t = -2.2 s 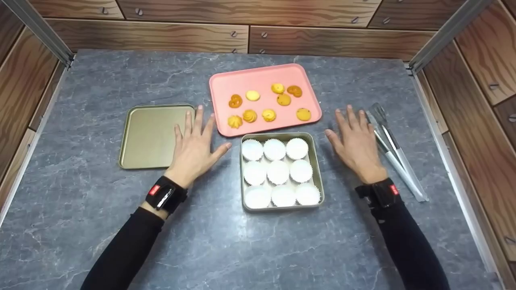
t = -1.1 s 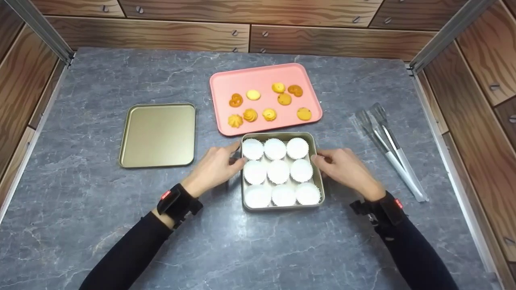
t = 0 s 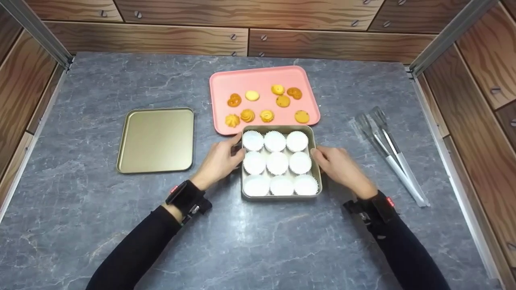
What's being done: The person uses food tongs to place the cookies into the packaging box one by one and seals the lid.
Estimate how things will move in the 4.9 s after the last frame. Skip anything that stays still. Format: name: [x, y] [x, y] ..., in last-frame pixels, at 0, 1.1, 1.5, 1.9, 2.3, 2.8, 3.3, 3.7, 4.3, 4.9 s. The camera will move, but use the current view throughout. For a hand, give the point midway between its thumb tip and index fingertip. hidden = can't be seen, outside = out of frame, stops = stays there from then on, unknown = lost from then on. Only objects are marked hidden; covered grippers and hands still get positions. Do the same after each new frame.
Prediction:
metal food tongs: [394, 156] [394, 156] [392, 154] [392, 154] [395, 149] [359, 137] [349, 138] [349, 134] stops
right hand: [321, 160] [374, 140] [392, 148] [390, 160] [394, 147] [357, 136] [344, 138] stops

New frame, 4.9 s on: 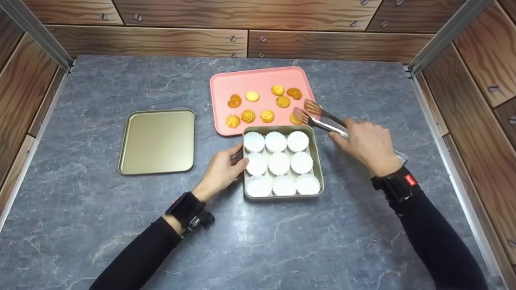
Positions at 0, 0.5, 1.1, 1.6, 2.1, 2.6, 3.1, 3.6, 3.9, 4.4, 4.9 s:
metal food tongs: [347, 132] [339, 123] [336, 128] [337, 130] [339, 133] [322, 145] [308, 152] [305, 152] [303, 153] [307, 153] [316, 126]
flat round chocolate chip cookie: [296, 118] [297, 108] [296, 107] [297, 106] [297, 104] [272, 122] [257, 137] [255, 141] [255, 144] stops
right hand: [342, 135] [336, 127] [333, 128] [335, 130] [337, 133] [320, 147] [305, 155] [302, 157] [301, 158] [304, 156] [314, 129]

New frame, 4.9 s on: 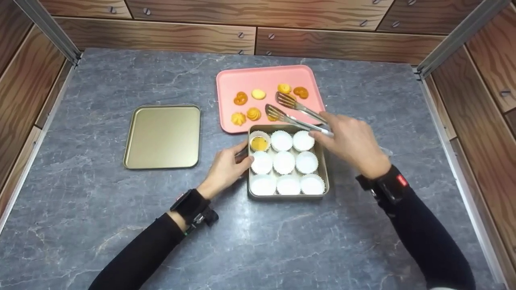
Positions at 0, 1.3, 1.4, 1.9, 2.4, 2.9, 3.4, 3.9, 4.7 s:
metal food tongs: [322, 126] [322, 114] [324, 113] [323, 113] [325, 115] [326, 115] [324, 115] [324, 117] [337, 126]
yellow swirl butter cookie: [272, 115] [272, 115] [275, 112] [276, 109] [275, 112] [275, 112] [278, 108] [279, 106] [286, 107]
right hand: [321, 129] [316, 120] [317, 119] [318, 118] [318, 120] [320, 119] [319, 120] [318, 121] [334, 128]

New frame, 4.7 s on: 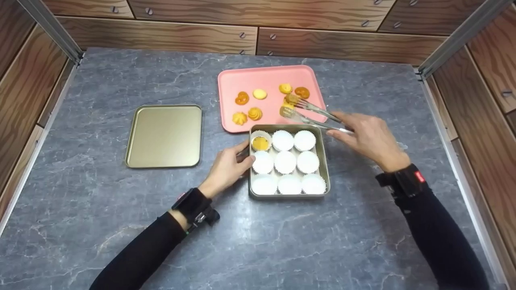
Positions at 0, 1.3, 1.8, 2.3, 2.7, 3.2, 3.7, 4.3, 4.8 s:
metal food tongs: [339, 126] [337, 147] [337, 143] [339, 114] [331, 105] [325, 101] stops
yellow swirl butter cookie: [288, 106] [284, 138] [282, 142] stops
right hand: [335, 128] [330, 150] [331, 146] [336, 116] [328, 108] [322, 106] stops

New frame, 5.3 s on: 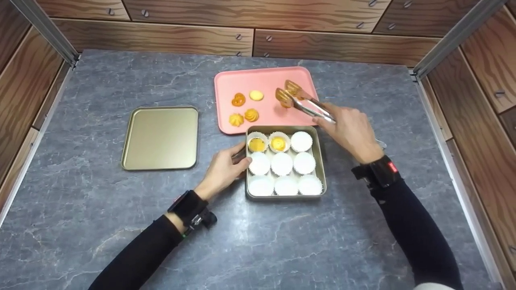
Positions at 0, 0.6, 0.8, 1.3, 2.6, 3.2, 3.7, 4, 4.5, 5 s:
metal food tongs: [330, 115] [343, 134] [346, 141] [357, 155] [355, 159] [355, 158] [360, 135] [356, 129] [340, 125] [335, 122]
yellow swirl butter cookie: [286, 94] [290, 112] [294, 116] [301, 131] [302, 140] [298, 145] stops
right hand: [323, 117] [334, 136] [339, 142] [346, 155] [343, 159] [342, 157] [352, 135] [350, 131] [336, 127] [328, 124]

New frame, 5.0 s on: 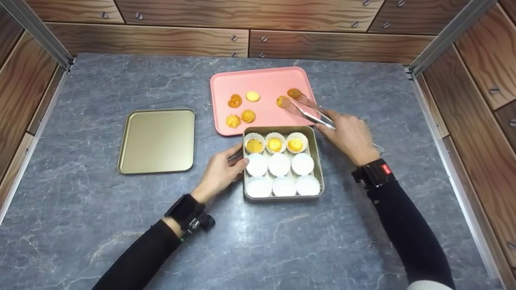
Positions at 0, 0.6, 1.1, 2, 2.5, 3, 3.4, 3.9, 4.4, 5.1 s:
metal food tongs: [331, 122] [324, 119] [325, 119] [336, 123] [336, 138] [329, 155] [320, 167] [314, 169] [312, 169] [320, 160]
flat round chocolate chip cookie: [283, 101] [285, 100] [286, 98] [295, 96] [287, 110] [274, 136] [263, 155] [257, 163] [255, 167] [255, 167]
right hand: [325, 124] [319, 120] [319, 121] [330, 124] [332, 138] [324, 158] [314, 170] [307, 174] [305, 173] [317, 163]

